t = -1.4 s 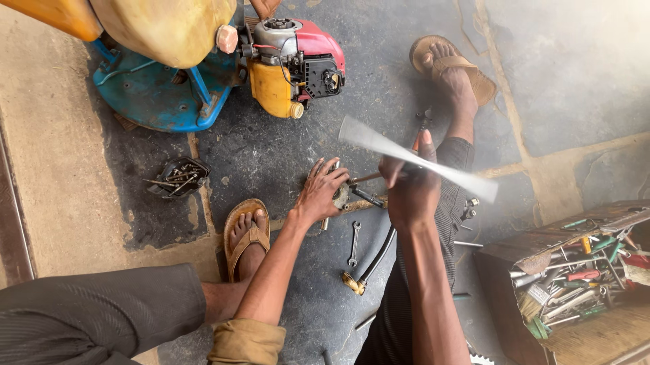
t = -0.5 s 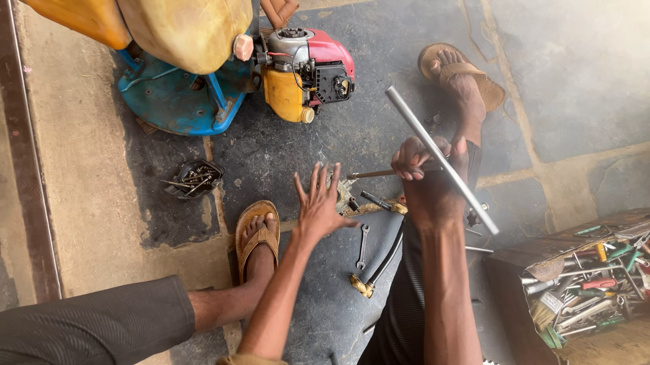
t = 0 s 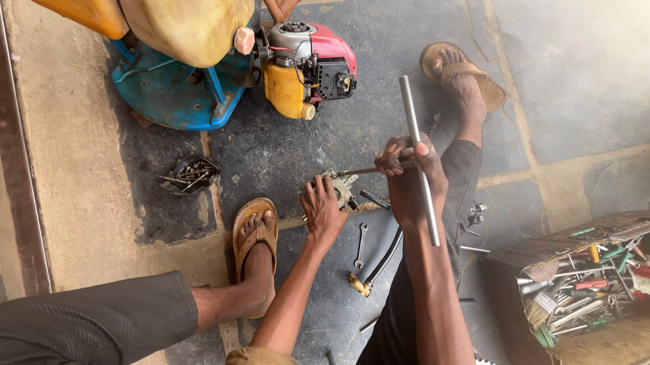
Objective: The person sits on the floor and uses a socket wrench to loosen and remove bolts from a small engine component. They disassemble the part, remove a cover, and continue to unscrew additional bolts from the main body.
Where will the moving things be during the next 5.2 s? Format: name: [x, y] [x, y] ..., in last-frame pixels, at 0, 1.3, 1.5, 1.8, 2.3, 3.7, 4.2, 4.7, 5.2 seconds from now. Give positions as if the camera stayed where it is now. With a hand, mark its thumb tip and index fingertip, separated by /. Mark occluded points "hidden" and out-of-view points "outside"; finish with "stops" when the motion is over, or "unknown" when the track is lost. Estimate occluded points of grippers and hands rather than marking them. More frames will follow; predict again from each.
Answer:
T-handle socket wrench: [414, 162] [383, 123] [379, 122] [379, 117] [381, 118] [425, 142] [411, 130] [421, 136] [396, 154]
left hand: [339, 214]/[323, 176] [337, 212]/[327, 175] [338, 211]/[330, 176] [342, 209]/[329, 176] [345, 208]/[329, 176] [335, 205]/[349, 179] [336, 199]/[347, 177] stops
right hand: [422, 146]/[396, 155] [389, 120]/[395, 103] [388, 112]/[398, 84] [385, 110]/[393, 76] [375, 119]/[384, 94] [440, 128]/[415, 119] [429, 135]/[406, 130] [415, 135]/[414, 127] [397, 131]/[372, 158]

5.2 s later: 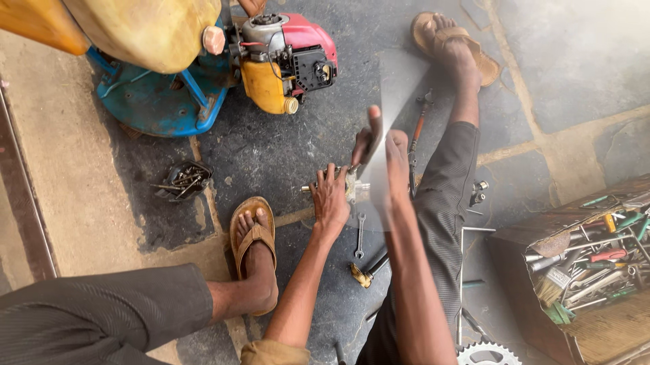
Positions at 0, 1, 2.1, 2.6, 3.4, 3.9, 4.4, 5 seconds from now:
T-handle socket wrench: [382, 140] [393, 151] [405, 129] [425, 153] [420, 164] [465, 186] [444, 198] [428, 205]
left hand: [337, 191]/[343, 167] [339, 198]/[343, 167] [337, 195]/[342, 167] [335, 197]/[342, 166] [337, 196]/[343, 166] [358, 199]/[343, 164] [340, 174]/[343, 164] [318, 171]/[316, 168]
right hand: [380, 116]/[359, 146] [391, 127]/[356, 162] [395, 145]/[376, 113] [426, 127]/[398, 148] [434, 128]/[409, 153] [475, 146]/[452, 157] [452, 195]/[433, 201] [430, 204]/[416, 206]

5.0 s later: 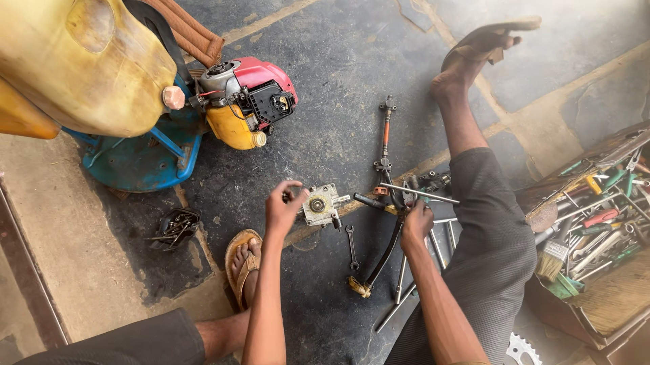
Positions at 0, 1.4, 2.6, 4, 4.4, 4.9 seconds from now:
T-handle socket wrench: [414, 205] [398, 273] stops
square metal cover: [318, 205] [320, 203] [319, 207] [329, 203] [329, 205] [366, 180]
bunch of small bolts: [290, 194] [302, 218] [249, 215] [219, 229] stops
left hand: [304, 194]/[301, 191] [315, 225]/[309, 218] [265, 207]/[263, 203] [235, 233]/[220, 223] [241, 223]/[234, 214] [255, 217]/[255, 207]
right hand: [420, 201]/[408, 206] [335, 209]/[335, 205] [318, 206]/[319, 203] [342, 219]/[323, 185] [337, 221]/[322, 188] [349, 197]/[367, 167]

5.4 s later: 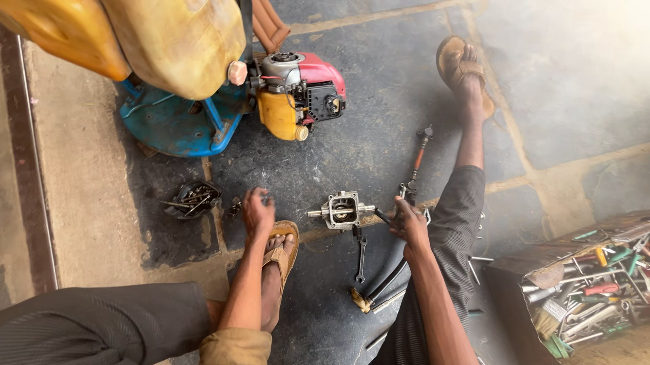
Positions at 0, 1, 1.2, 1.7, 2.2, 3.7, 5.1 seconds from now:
T-handle socket wrench: [391, 299] [391, 299] [391, 299] [391, 299] [391, 299] [414, 282] [434, 276]
metal pump housing with shaft: [342, 211] [342, 207] [343, 206] [326, 200] [351, 217] [328, 204] [332, 206]
square metal cover: [406, 190] [439, 177] stops
left hand: [272, 197]/[266, 190] [352, 225]/[336, 185] [352, 225]/[337, 187] [337, 203]/[316, 191] [339, 198]/[348, 200] [342, 197]/[324, 167] [344, 199]/[321, 176]
right hand: [398, 199]/[397, 204] [429, 204]/[416, 198] [424, 214]/[414, 211] [427, 216]/[418, 213] [363, 221]/[376, 199] [445, 248]/[437, 249] [482, 280]/[431, 275]

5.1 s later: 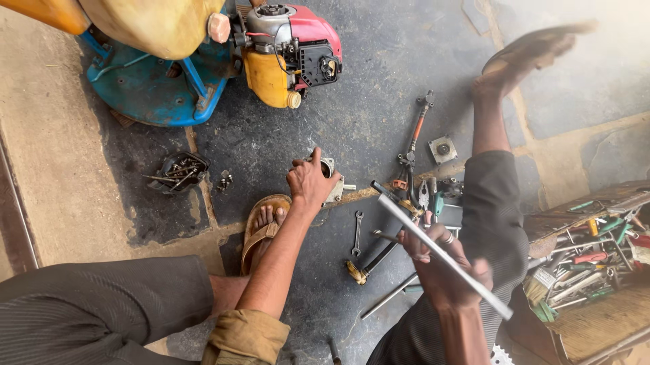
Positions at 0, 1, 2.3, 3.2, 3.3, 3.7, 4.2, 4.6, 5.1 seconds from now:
T-handle socket wrench: [432, 248] [395, 153] [388, 126] [372, 124] [372, 124] [376, 122] [352, 163] [373, 181] [364, 160]
metal pump housing with shaft: [327, 178] [333, 181] [333, 182] [333, 189] [335, 188] [335, 189] [326, 194] [329, 193] [328, 187]
left hand: [339, 170]/[315, 147] [341, 172]/[317, 152] [336, 189]/[322, 159] [334, 194]/[323, 158] [336, 194]/[323, 158] [339, 194]/[323, 160] [336, 191]/[331, 169] [326, 192]/[326, 160] [334, 192]/[330, 156]
right hand: [484, 254]/[432, 249] [399, 145]/[406, 147] [389, 128]/[402, 101] [375, 126]/[383, 112] [374, 126]/[382, 110] [379, 128]/[387, 111] [321, 167]/[338, 155] [371, 147]/[362, 172] [384, 174]/[357, 162]

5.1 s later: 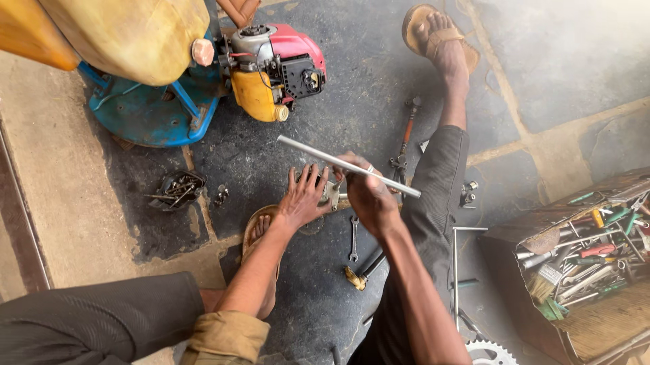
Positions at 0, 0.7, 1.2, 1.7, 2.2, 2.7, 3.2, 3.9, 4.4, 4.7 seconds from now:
T-handle socket wrench: [347, 167] [346, 164] [365, 171] [354, 162] [367, 169] [365, 162] [354, 163] [358, 176] [367, 173] [374, 180]
left hand: [332, 200]/[325, 164] [226, 172]/[224, 142] [232, 185]/[237, 141] [240, 183]/[245, 146] [246, 184]/[251, 148] [246, 187]/[251, 152] [247, 189]/[253, 156] [251, 196]/[254, 165] [258, 212]/[278, 184] [315, 213]/[320, 165]
right hand: [368, 179]/[343, 170] [340, 168]/[327, 154] [372, 160]/[352, 174] [370, 167]/[344, 154] [369, 174]/[355, 170] [342, 171]/[347, 154] [369, 174]/[336, 156] [374, 157]/[338, 191] [404, 146]/[358, 177] [405, 163]/[362, 183]

